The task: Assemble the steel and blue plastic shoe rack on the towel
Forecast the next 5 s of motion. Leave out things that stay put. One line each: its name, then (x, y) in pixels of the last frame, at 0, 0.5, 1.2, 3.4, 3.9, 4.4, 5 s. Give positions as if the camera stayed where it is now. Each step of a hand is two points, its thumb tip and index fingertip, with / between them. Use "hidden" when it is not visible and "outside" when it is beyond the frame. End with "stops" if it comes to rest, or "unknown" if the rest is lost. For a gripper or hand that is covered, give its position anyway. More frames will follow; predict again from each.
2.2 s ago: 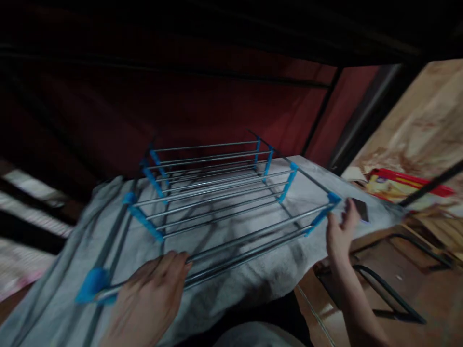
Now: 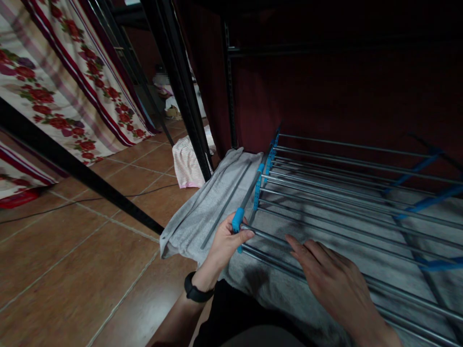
steel and blue plastic shoe rack: (339, 207) (337, 207) (337, 205) (346, 199) (356, 203) (354, 210) (349, 209)
left hand: (255, 232)/(244, 227) (256, 233)/(245, 227) (257, 232)/(250, 216) unknown
right hand: (305, 257)/(287, 238) (305, 258)/(287, 240) (303, 256)/(288, 241) (317, 262)/(339, 265) (321, 264)/(342, 268) (379, 279)/(379, 290) (387, 276)/(390, 285)

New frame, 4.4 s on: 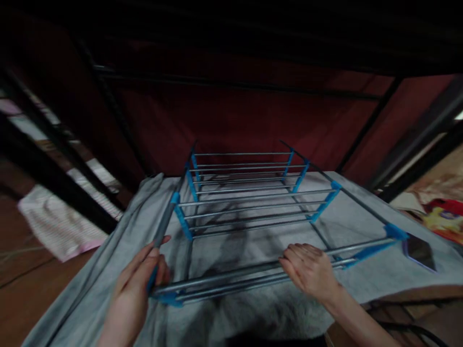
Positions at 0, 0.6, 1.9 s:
right hand: (280, 260)/(285, 267) (284, 254)/(290, 257) (271, 260)/(282, 268)

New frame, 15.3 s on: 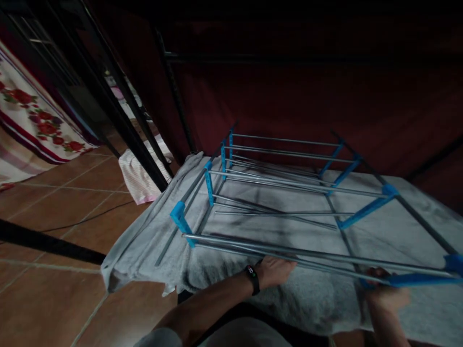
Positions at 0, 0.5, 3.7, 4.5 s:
steel and blue plastic shoe rack: (282, 202) (273, 195) (283, 203) (277, 203)
left hand: (287, 270)/(294, 268) (297, 262)/(301, 263) (227, 284)/(238, 278) (194, 252)/(196, 247)

